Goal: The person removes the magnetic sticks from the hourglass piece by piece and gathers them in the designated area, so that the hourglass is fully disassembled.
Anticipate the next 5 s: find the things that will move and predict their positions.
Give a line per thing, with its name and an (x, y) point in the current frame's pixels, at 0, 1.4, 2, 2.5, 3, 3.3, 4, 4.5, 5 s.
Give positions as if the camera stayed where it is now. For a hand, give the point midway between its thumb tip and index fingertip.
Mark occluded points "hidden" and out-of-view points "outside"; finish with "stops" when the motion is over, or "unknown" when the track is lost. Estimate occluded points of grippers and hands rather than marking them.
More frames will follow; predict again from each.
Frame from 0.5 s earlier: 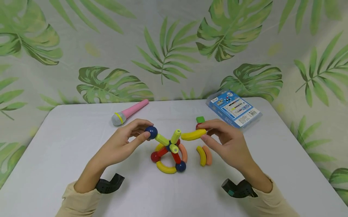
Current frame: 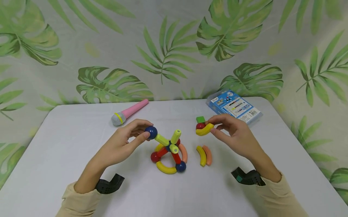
yellow curved magnetic stick: (205, 130) (219, 150) (218, 158) (215, 156) stops
blue magnetic ball: (151, 133) (151, 131) (151, 132) (151, 132) (151, 132) (151, 132) (155, 135) (158, 141) (171, 146)
light green magnetic stick: (162, 140) (162, 140) (162, 140) (162, 140) (162, 140) (162, 140) (165, 141) (168, 143) (170, 144)
left hand: (154, 131) (154, 131) (153, 131) (154, 131) (153, 130) (153, 130) (159, 133) (170, 144) (174, 155)
right hand: (212, 127) (222, 142) (217, 149) (214, 147) (215, 145) (211, 139) (179, 151) (179, 150) (177, 148)

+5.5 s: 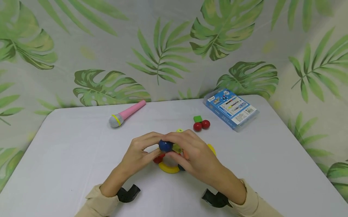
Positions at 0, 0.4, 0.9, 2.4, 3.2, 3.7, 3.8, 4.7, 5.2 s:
blue magnetic ball: (166, 145) (161, 142) (160, 149) (216, 117) (214, 123) stops
light green magnetic stick: (168, 144) (171, 145) (169, 148) (159, 147) stops
left hand: (170, 145) (169, 144) (174, 149) (176, 150) (175, 150) (175, 150) (175, 150) stops
right hand: (167, 147) (164, 144) (163, 149) (218, 117) (217, 121) (212, 120) (209, 122) (183, 156) (181, 154)

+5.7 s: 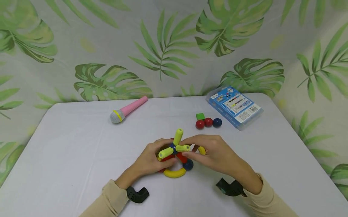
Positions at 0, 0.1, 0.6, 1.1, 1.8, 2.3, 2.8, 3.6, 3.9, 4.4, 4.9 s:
light green magnetic stick: (183, 148) (183, 147) (183, 145) (202, 131) (209, 137) (209, 171) (207, 179) stops
light green magnetic stick: (178, 137) (178, 137) (178, 137) (178, 137) (178, 137) (178, 137) (178, 137) (178, 137) (178, 137) (178, 137) (170, 150)
left hand: (179, 151) (179, 150) (178, 148) (177, 147) (177, 147) (172, 146) (174, 153) stops
right hand: (185, 150) (185, 150) (189, 145) (206, 131) (211, 135) (210, 165) (207, 173) (217, 164) (224, 156) (209, 145) (178, 137)

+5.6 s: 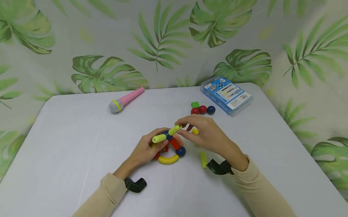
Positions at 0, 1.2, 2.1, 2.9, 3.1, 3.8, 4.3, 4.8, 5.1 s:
light green magnetic stick: (175, 130) (181, 129) (211, 141) (210, 158) (210, 159) (211, 163) stops
light green magnetic stick: (159, 138) (159, 138) (159, 138) (159, 138) (159, 138) (159, 138) (163, 143) (167, 143) (173, 135)
right hand: (180, 129) (187, 126) (211, 137) (210, 152) (210, 152) (175, 139) (167, 144) (170, 144) (177, 136)

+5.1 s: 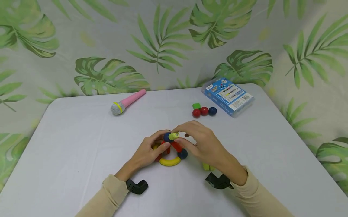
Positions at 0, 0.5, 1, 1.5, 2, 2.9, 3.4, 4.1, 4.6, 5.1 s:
light green magnetic stick: (173, 136) (177, 134) (180, 131) (192, 127) (212, 149) (216, 160) stops
left hand: (173, 138) (174, 140) (174, 142) (173, 141) (169, 137) (173, 140) (173, 140) (171, 139) (174, 145) (175, 152)
right hand: (177, 137) (181, 134) (185, 129) (196, 125) (213, 143) (215, 154) (214, 149) (175, 140) (174, 143) (174, 143)

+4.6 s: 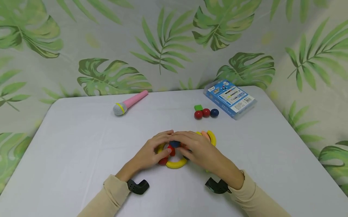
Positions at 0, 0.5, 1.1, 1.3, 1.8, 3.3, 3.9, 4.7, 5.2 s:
blue magnetic ball: (175, 143) (176, 143) (180, 133) (199, 116) (222, 113) (225, 115) stops
red magnetic stick: (181, 148) (181, 148) (181, 148) (181, 148) (181, 148) (181, 148) (182, 149) (190, 135) (206, 127)
left hand: (176, 146) (177, 154) stops
right hand: (176, 144) (177, 144) (183, 134) (201, 117) (224, 112) (198, 139) (185, 150) (190, 136) (206, 128)

